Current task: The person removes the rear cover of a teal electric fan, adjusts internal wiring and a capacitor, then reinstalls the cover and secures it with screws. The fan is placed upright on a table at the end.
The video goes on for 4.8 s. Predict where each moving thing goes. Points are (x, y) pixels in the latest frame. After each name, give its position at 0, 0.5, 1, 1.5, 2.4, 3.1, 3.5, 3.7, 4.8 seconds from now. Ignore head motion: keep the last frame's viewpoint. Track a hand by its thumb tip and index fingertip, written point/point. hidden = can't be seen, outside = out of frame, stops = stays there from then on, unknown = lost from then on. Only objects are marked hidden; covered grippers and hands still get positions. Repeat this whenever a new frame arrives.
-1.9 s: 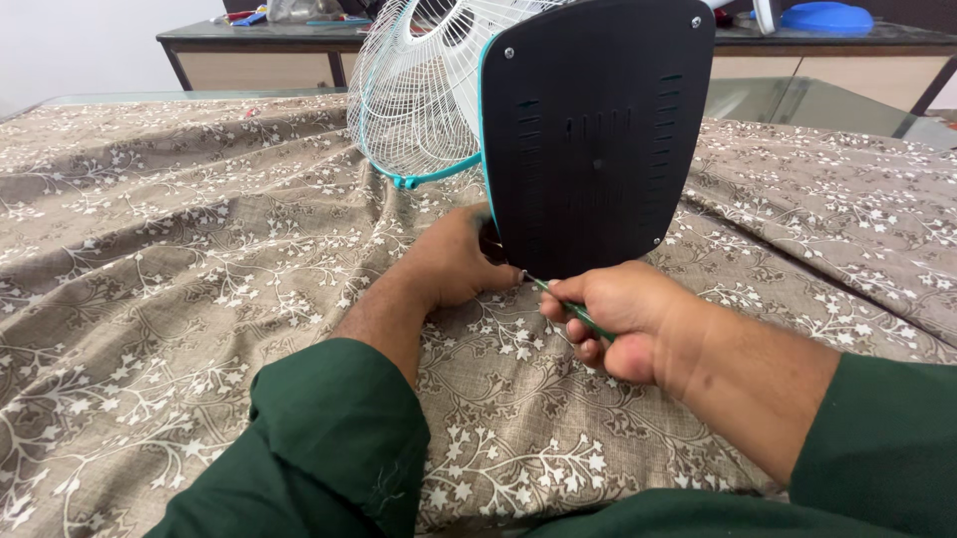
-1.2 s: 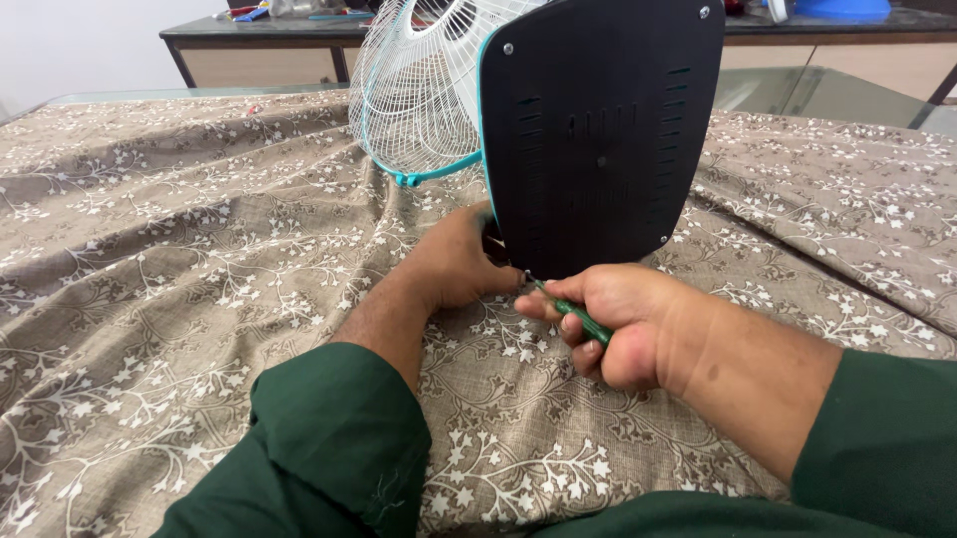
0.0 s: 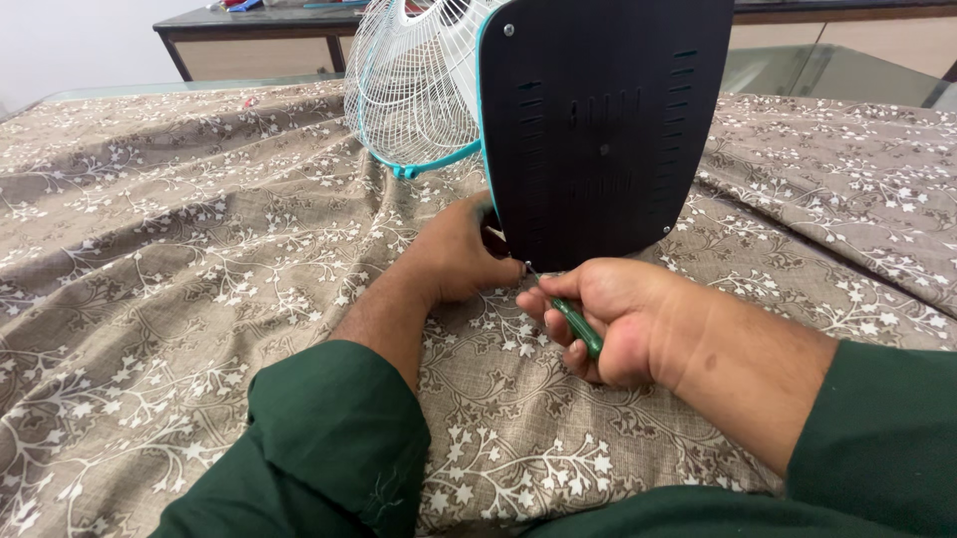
teal electric table fan: (550, 111) (549, 108) (549, 107) (536, 85) (536, 85) (536, 85) (536, 85) (536, 85) (572, 104)
green screwdriver: (568, 314) (574, 315) (577, 327) (577, 305) (425, 335) (141, 330) hidden hidden (188, 319)
left hand: (517, 274)/(511, 222) (524, 274)/(515, 225) (522, 274)/(513, 226) (470, 236)/(468, 180) (369, 346)/(393, 350) (122, 373)/(111, 364) (203, 241)/(174, 234) (320, 160)/(346, 183) (370, 93)/(426, 154)
right hand: (548, 281)/(534, 302) (534, 269)/(538, 286) (540, 276)/(539, 283) (562, 266)/(546, 279) (431, 365)/(428, 334) (473, 315)/(490, 278) (573, 214)/(584, 212) (628, 179)/(676, 136) (764, 5)/(695, 12)

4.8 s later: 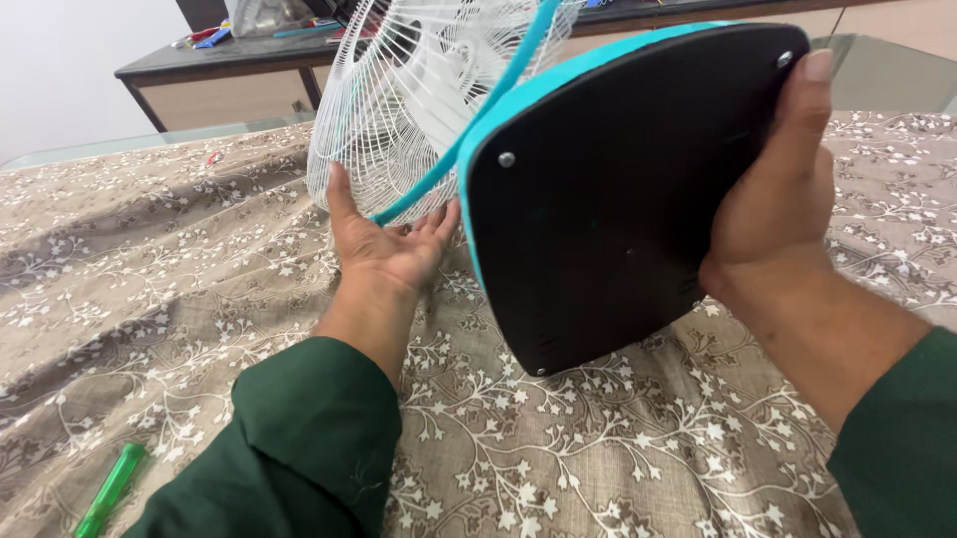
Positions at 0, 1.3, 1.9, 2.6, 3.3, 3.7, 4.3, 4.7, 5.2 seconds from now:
teal electric table fan: (568, 172) (581, 159) (519, 144) (537, 141) (559, 137) (551, 135) (544, 123) (516, 147) (522, 167)
left hand: (331, 162)/(407, 210) (396, 177)/(395, 183) (495, 278)/(503, 285) (202, 255)/(205, 273) (235, 139)/(266, 167) (256, 140)/(306, 143) (240, 165)/(275, 163) (255, 210)/(309, 211) (303, 264)/(316, 282)
right hand: (827, 71)/(717, 58) (917, 19)/(768, 37) (854, 8)/(774, 65) (750, 235)/(866, 155) (741, 189)/(800, 150) (755, 172)/(781, 160) (773, 128)/(791, 99) (725, 192)/(748, 172) (690, 244)/(730, 229)

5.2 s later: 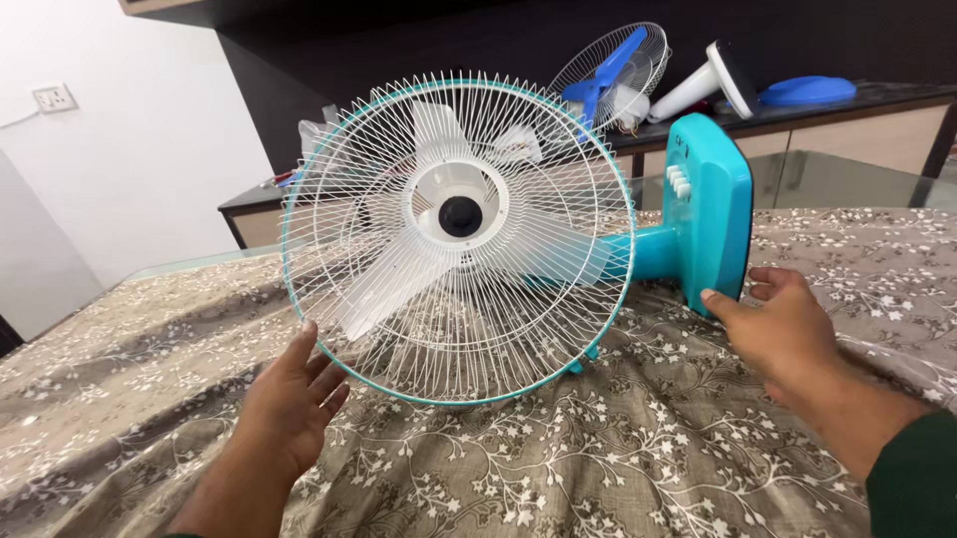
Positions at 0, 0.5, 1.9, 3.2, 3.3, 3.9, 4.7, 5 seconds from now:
teal electric table fan: (516, 236) (516, 236) (525, 240) (510, 188) (510, 188) (510, 188) (495, 201) (498, 201)
green screwdriver: hidden hidden hidden (179, 461) (168, 451) (187, 506) hidden hidden
left hand: (307, 327)/(321, 340) (319, 309)/(325, 311) (205, 329)/(290, 298) (191, 486)/(171, 495) (175, 475)/(168, 484) (200, 376)/(151, 347) (480, 246)/(427, 183) (485, 254)/(433, 177)
right hand: (709, 293)/(750, 275) (643, 250)/(672, 239) (681, 259)/(640, 270) (617, 293)/(623, 304) (616, 298)/(626, 311) (455, 289)/(482, 271) (429, 188)/(471, 169) (450, 194)/(465, 166)

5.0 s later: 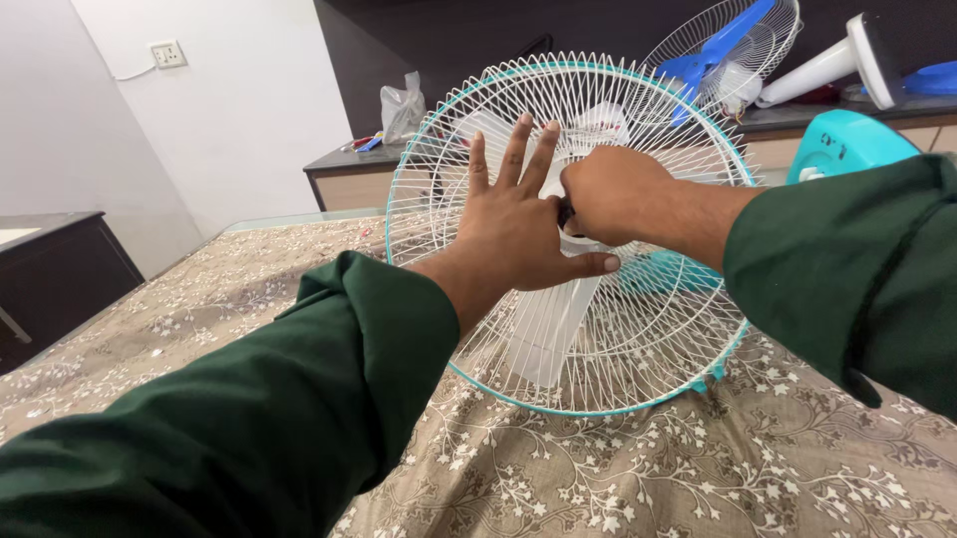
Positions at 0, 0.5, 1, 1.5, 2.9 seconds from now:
teal electric table fan: (619, 239) (619, 233) (616, 229) (620, 235) (639, 247)
left hand: (615, 278)/(566, 213) (611, 273)/(561, 213) (617, 271)/(570, 205) (618, 282)/(559, 210) (491, 344)/(381, 309)
right hand: (576, 229)/(591, 208) (600, 219)/(579, 208) (565, 213)/(587, 211) (568, 222)/(598, 219) (687, 330)/(744, 277)

